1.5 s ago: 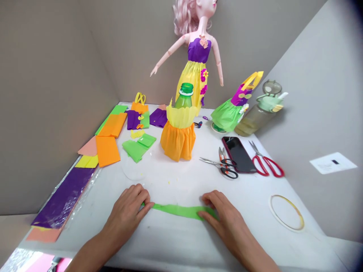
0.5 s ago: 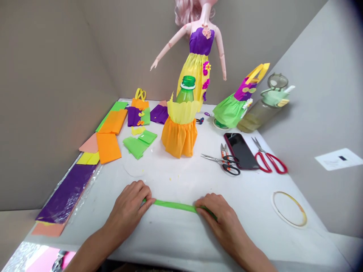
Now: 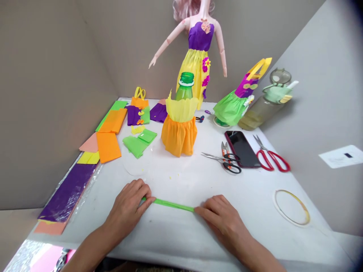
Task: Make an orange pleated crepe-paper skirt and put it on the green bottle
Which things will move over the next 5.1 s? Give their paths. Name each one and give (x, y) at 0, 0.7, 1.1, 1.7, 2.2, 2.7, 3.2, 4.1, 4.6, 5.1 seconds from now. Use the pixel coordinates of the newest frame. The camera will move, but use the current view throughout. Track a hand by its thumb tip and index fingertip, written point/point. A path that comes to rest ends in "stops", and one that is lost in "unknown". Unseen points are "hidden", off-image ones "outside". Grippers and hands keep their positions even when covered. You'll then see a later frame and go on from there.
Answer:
left hand: (152, 196)/(147, 201) (151, 198)/(164, 203) (153, 202)/(169, 204) (151, 204)/(174, 204) (149, 205)/(177, 204) (147, 206)/(177, 204) (148, 206)/(176, 204) (146, 207)/(176, 204) (152, 206)/(174, 203) (125, 201)/(147, 198)
right hand: (205, 211)/(196, 212) (205, 213)/(196, 212) (206, 210)/(195, 209) (209, 208)/(198, 205) (211, 207)/(201, 206) (197, 209)/(199, 206) (203, 209)/(191, 204) (226, 211)/(208, 200) (190, 223)/(175, 209) (184, 216)/(170, 205)

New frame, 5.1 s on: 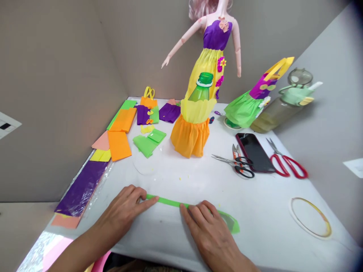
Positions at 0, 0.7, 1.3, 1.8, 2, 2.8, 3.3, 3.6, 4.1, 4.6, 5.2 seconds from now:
left hand: (137, 200)/(158, 198) (149, 194)/(149, 192) (136, 201)/(146, 201) (145, 195)/(144, 198) (143, 194)/(143, 196) (144, 201)/(159, 202) (148, 203)/(168, 201) (147, 203)/(170, 202) (143, 198)/(149, 191) (155, 214)/(174, 209) (176, 270)/(173, 208)

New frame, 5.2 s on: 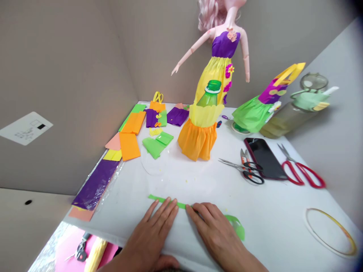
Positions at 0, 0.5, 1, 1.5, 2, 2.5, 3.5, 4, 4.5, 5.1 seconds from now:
left hand: (182, 271)/(180, 209) (148, 208)/(147, 193) (148, 196)/(149, 198) (148, 196)/(149, 198) (149, 195)/(148, 197) (148, 194)/(150, 197) (152, 195)/(150, 200) (150, 192)/(151, 197) (150, 194)/(156, 195) (150, 194)/(163, 190)

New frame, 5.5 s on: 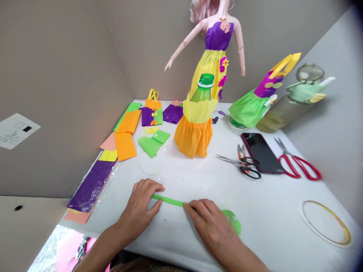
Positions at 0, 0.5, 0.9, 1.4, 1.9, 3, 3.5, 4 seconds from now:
long green crepe-paper strip: (182, 204) (185, 204) (195, 206) (201, 209) (205, 199) (216, 218) (223, 219) (223, 219)
left hand: (157, 198)/(163, 193) (152, 201)/(162, 199) (178, 227)/(186, 213) (183, 229)/(188, 213) (179, 202)/(188, 182) (180, 176)/(182, 182) (186, 173)/(187, 178) (186, 175)/(189, 179)
right hand: (195, 217)/(184, 205) (196, 217)/(184, 207) (210, 222)/(195, 211) (232, 221)/(229, 205) (230, 194)/(224, 196) (238, 215)/(238, 217) (233, 211)/(237, 216) (233, 211)/(236, 216)

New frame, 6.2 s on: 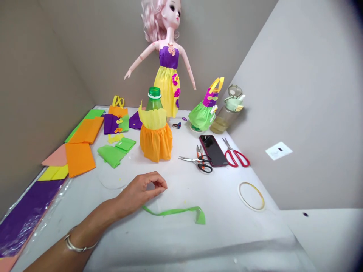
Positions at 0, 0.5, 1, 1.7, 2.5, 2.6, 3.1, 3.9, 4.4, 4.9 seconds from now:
long green crepe-paper strip: (172, 212) (172, 212) (165, 214) (150, 195) (151, 186) (150, 187) (150, 186) (149, 185) (147, 187) (147, 187)
left hand: (163, 189)/(164, 191) (162, 188)/(163, 192) (133, 201)/(141, 195) (123, 179)/(124, 183) (140, 182)/(142, 182) (138, 185)/(142, 183) (144, 183)/(144, 187) (142, 182)/(144, 182) (142, 181)/(142, 186) (140, 183)/(140, 187)

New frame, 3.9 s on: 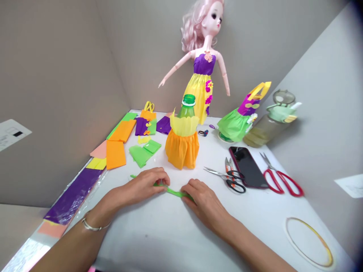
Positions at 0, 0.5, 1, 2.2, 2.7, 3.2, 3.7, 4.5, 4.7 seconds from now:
left hand: (165, 187)/(166, 188) (165, 186)/(165, 191) (163, 188)/(162, 192) (149, 192)/(150, 189) (158, 189)/(155, 186) (155, 179)/(149, 186) (155, 180)/(147, 187) (158, 180)/(159, 182) (166, 185)/(166, 187)
right hand: (187, 196)/(183, 197) (186, 196)/(183, 197) (188, 196)/(186, 201) (192, 199)/(193, 202) (193, 192)/(195, 194) (193, 192)/(197, 192) (196, 193)/(197, 193) (190, 190)/(189, 190) (190, 187)/(188, 191)

